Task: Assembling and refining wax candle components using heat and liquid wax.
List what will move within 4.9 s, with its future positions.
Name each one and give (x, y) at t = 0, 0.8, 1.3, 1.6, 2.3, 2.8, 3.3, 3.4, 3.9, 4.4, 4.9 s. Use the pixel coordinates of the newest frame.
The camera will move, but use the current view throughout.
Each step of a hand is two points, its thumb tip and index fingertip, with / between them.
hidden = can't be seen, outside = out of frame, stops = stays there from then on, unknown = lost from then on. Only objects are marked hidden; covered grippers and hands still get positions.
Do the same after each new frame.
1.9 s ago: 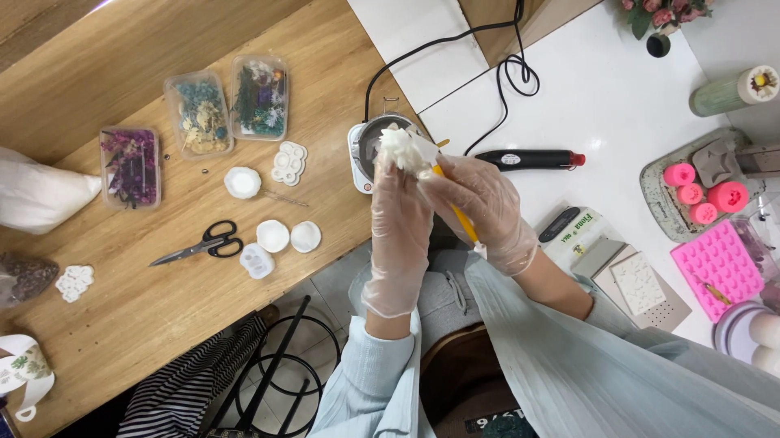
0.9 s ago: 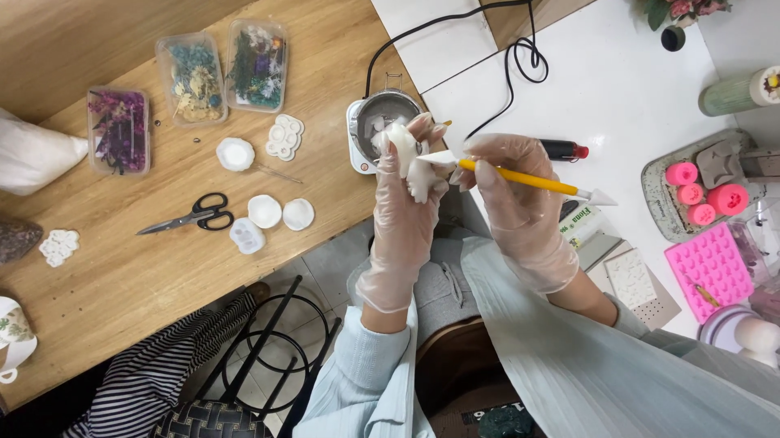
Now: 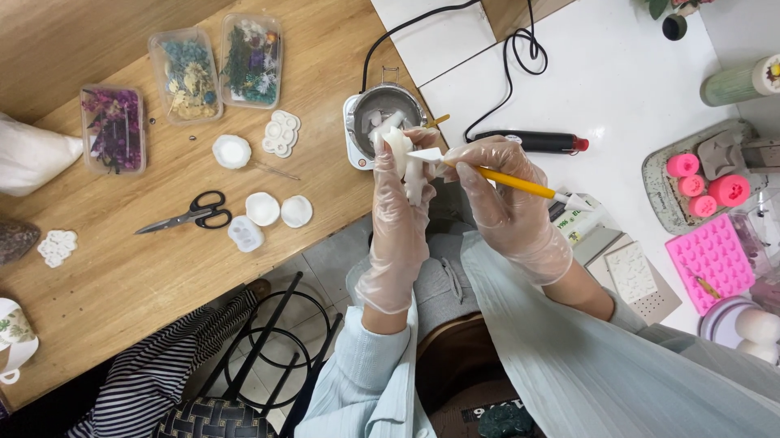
white wax flower and star candle: (405, 162) (405, 163) (405, 165) (404, 166) (396, 167) (394, 175) (394, 180) (392, 178) (367, 172) (381, 172) (394, 173)
yellow sculpting tool with white tips: (506, 180) (504, 175) (500, 171) (502, 163) (466, 161) (451, 152) (458, 146) (455, 138) (462, 134) (503, 145) (505, 197)
left hand: (375, 147)/(422, 136) (377, 144)/(423, 137) (376, 150)/(416, 140) (377, 148)/(419, 139) (370, 144)/(411, 147) (369, 156)/(407, 162) (369, 156)/(407, 159) (368, 155)/(406, 160) (330, 160)/(377, 150) (333, 163)/(385, 130) (342, 169)/(389, 128)
right hand: (464, 168)/(461, 160) (464, 165)/(462, 159) (455, 161)/(454, 154) (458, 159)/(456, 151) (433, 159)/(432, 154) (427, 151)/(426, 146) (428, 146)/(428, 145) (430, 139)/(431, 141) (440, 133)/(444, 139) (478, 137)/(470, 126) (483, 174)/(466, 164)

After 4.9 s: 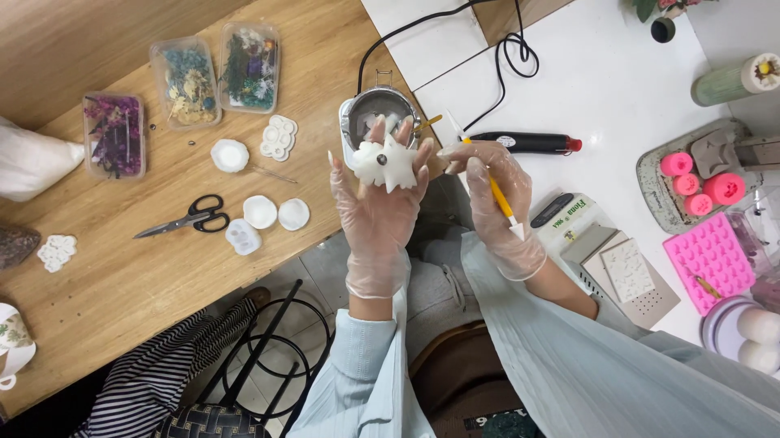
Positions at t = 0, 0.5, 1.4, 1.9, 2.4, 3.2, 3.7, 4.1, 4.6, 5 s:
yellow sculpting tool with white tips: (491, 185) (488, 205) (501, 193) (496, 181) (490, 184) (480, 173) (476, 168) (473, 170) (483, 175) (475, 176)
left hand: (335, 158)/(381, 120) (352, 162)/(383, 114) (347, 172)/(405, 140) (343, 170)/(397, 135) (344, 164)/(396, 135) (348, 164)/(394, 144) (354, 157)/(397, 144) (355, 158)/(397, 148) (354, 153)/(399, 143) (354, 154)/(401, 149)
right hand: (470, 162)/(454, 155) (462, 191)/(464, 177) (465, 181)/(452, 182) (461, 172)/(453, 170) (457, 174)/(447, 176) (449, 165)/(439, 169) (446, 160)/(438, 166) (444, 163)/(436, 166) (451, 164)/(441, 167) (445, 167)/(435, 170)

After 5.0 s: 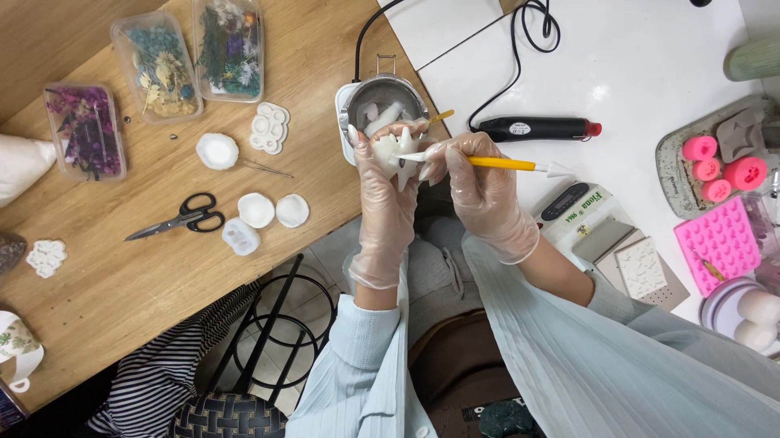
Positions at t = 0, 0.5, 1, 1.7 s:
white wax flower and star candle: (396, 156) (395, 158) (396, 161) (384, 144)
yellow sculpting tool with white tips: (487, 162) (481, 160) (477, 158) (478, 127)
left hand: (351, 138)/(403, 130) (351, 139)/(405, 133) (352, 139)/(404, 135) (346, 125)/(390, 120)
right hand: (454, 152)/(442, 155) (448, 153)/(439, 155) (448, 149)/(438, 151) (450, 118)/(439, 122)

